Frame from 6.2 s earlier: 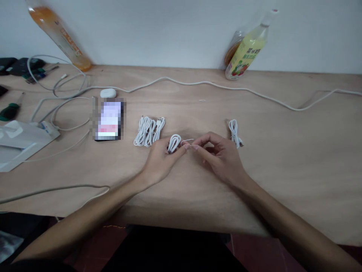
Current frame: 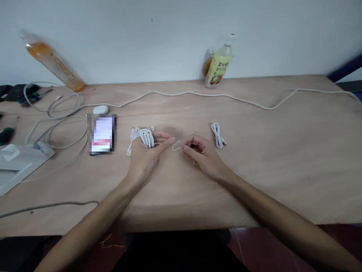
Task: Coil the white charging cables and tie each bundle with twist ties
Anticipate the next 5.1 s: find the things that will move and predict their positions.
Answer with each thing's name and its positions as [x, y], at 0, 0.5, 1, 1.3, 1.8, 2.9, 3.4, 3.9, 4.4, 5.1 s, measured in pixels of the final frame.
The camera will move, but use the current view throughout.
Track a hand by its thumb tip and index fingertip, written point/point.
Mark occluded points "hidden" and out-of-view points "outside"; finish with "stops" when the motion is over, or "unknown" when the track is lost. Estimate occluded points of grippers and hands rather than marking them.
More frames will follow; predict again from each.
coiled white USB cable: [147, 138] [151, 140] [156, 143] [157, 144] [164, 151] [182, 149] [182, 151] [180, 150] [178, 153] [177, 148]
white twist tie: [176, 146] [180, 140] [178, 141] [179, 142] [211, 126] hidden hidden hidden hidden hidden
left hand: [177, 138]/[168, 138] [174, 137]/[170, 143] [178, 138]/[177, 147] [178, 139]/[177, 149] [166, 136]/[173, 135] [183, 143]/[190, 149] [187, 149]/[180, 144] [183, 145]/[179, 144] [179, 142]/[181, 149] [172, 137]/[174, 142]
right hand: [178, 146]/[182, 149] [183, 140]/[186, 145] [181, 141]/[184, 146] [179, 143]/[182, 146] [191, 134]/[196, 129] [183, 145]/[183, 132] [186, 140]/[186, 133] [182, 142]/[184, 137] [181, 144]/[179, 144] [182, 143]/[179, 135]

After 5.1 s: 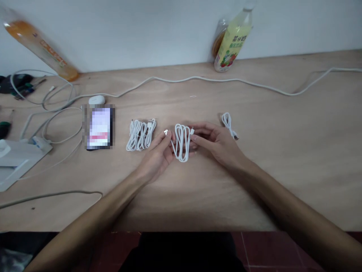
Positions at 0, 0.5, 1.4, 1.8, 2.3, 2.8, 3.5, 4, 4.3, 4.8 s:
coiled white USB cable: [182, 143] [185, 142] [185, 140] [184, 143] [188, 145] [189, 146] [189, 149] stops
left hand: [175, 130]/[178, 136] [182, 135]/[182, 139] [176, 129]/[170, 147] [177, 130]/[172, 149] [182, 135]/[186, 150] [184, 139]/[189, 148] [186, 140]/[188, 153] [189, 141]/[190, 156] stops
right hand: [187, 137]/[184, 128] [187, 133]/[186, 129] [190, 130]/[196, 130] [186, 136]/[192, 145] [192, 130]/[186, 147] [189, 136]/[190, 152] [187, 140]/[187, 154] stops

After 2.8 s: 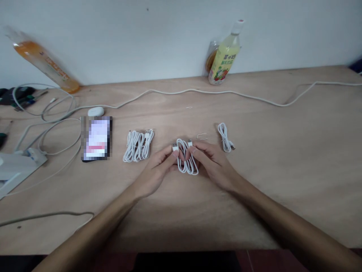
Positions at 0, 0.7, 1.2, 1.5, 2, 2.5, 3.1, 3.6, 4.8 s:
left hand: [181, 151]/[186, 160] [183, 152]/[186, 164] [186, 152]/[188, 167] stops

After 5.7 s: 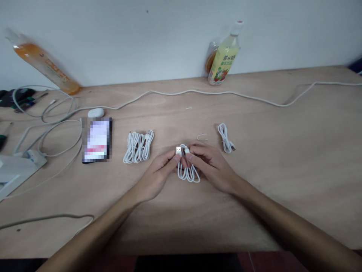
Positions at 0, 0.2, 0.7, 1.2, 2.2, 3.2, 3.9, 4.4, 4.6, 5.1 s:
left hand: [187, 153]/[191, 167] [187, 154]/[191, 167] [186, 154]/[191, 166] [187, 154]/[190, 169] [189, 156]/[186, 167] [176, 146]/[176, 167] [189, 155]/[184, 167] [190, 155]/[185, 166] [189, 154]/[185, 164] [190, 153]/[188, 167]
right hand: [184, 154]/[188, 171] [184, 154]/[187, 171] [184, 154]/[187, 170] [184, 154]/[188, 170] [182, 156]/[185, 169] [185, 152]/[188, 170] [189, 148]/[187, 170] [187, 151]/[192, 175] stops

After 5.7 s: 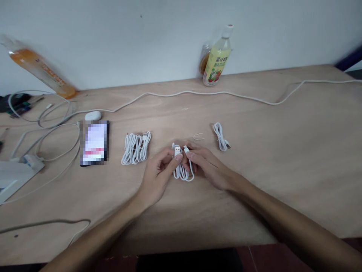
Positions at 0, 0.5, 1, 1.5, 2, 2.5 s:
left hand: [186, 153]/[187, 168] [186, 154]/[187, 167] [186, 155]/[188, 167] [184, 155]/[186, 166] [181, 152]/[180, 161] [176, 149]/[171, 132]
right hand: [183, 151]/[190, 175] [183, 150]/[190, 174] [183, 151]/[190, 174] [184, 150]/[191, 174] [183, 147]/[193, 166] [186, 141]/[176, 135]

